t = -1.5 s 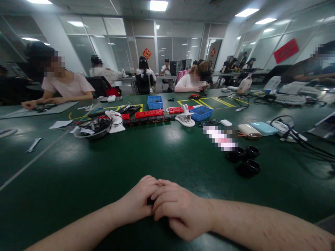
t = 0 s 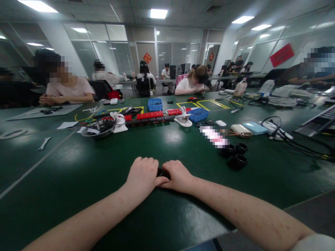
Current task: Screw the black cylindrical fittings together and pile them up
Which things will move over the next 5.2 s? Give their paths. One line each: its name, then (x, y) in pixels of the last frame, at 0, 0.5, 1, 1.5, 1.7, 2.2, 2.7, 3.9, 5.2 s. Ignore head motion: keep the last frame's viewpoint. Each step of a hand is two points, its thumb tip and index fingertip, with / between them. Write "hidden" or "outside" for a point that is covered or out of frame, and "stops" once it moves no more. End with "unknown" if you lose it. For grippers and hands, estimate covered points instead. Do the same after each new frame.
black cylindrical fitting: (161, 174) (160, 177) (161, 171) (163, 179) (162, 181) (163, 176) (161, 179) stops
left hand: (169, 177)/(156, 171) (156, 178)/(168, 176) (165, 173)/(159, 171) (159, 184)/(170, 176) (158, 183)/(172, 181) (165, 183)/(161, 174) (157, 180)/(170, 178) stops
right hand: (158, 185)/(164, 176) (163, 184)/(160, 176) (160, 182)/(163, 175) (168, 187)/(160, 176) (168, 190)/(163, 181) (160, 190)/(164, 177) (165, 188)/(160, 177) stops

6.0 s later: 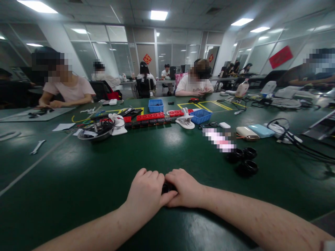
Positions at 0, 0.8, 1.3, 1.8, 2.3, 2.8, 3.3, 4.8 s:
black cylindrical fitting: (166, 188) (167, 193) (165, 190) (164, 193) (168, 200) (165, 204) (159, 190) (164, 171)
black cylindrical fitting: hidden (176, 188) (173, 190) (175, 193) (177, 197) (175, 199) (176, 174) (170, 170)
left hand: (175, 191)/(160, 188) (161, 196)/(175, 196) (169, 197)/(165, 188) (162, 185)/(156, 161) (167, 217)/(165, 188) (167, 217)/(169, 199) (160, 199)/(157, 190) (160, 190)/(156, 166)
right hand: (166, 202)/(169, 189) (171, 204)/(166, 191) (165, 208)/(165, 189) (162, 209)/(159, 170) (174, 211)/(162, 200) (171, 219)/(163, 202) (168, 176)/(173, 175) (161, 176)/(162, 168)

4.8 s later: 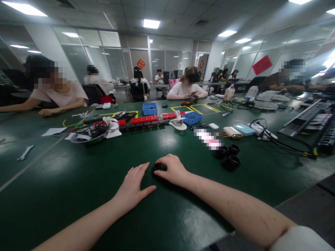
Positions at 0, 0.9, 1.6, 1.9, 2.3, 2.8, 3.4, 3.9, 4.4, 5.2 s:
black cylindrical fitting: (157, 168) (166, 176) (166, 176) (166, 176) (165, 177) (164, 179) (163, 182) (163, 183) (163, 184) (184, 178)
black cylindrical fitting: (163, 167) (174, 161) (187, 171) (196, 179) (228, 191) (235, 176) (242, 162) (240, 159) (238, 156) (238, 156)
left hand: (154, 185)/(150, 164) (159, 203)/(164, 174) (157, 203)/(165, 177) (157, 203)/(166, 177) (156, 202)/(165, 179) (156, 196)/(164, 183) (155, 193)/(163, 182) (154, 194)/(163, 183) (155, 196)/(164, 183) (155, 200)/(165, 182)
right hand: (155, 173)/(155, 166) (173, 164)/(170, 159) (184, 173)/(186, 170) (193, 182)/(195, 179) (225, 193)/(218, 186) unknown

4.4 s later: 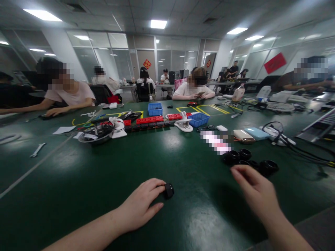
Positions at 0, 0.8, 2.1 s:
black cylindrical fitting: (168, 190) (191, 185) (262, 165)
right hand: (233, 171)/(229, 170) (189, 192)/(184, 180) (255, 162)/(260, 157)

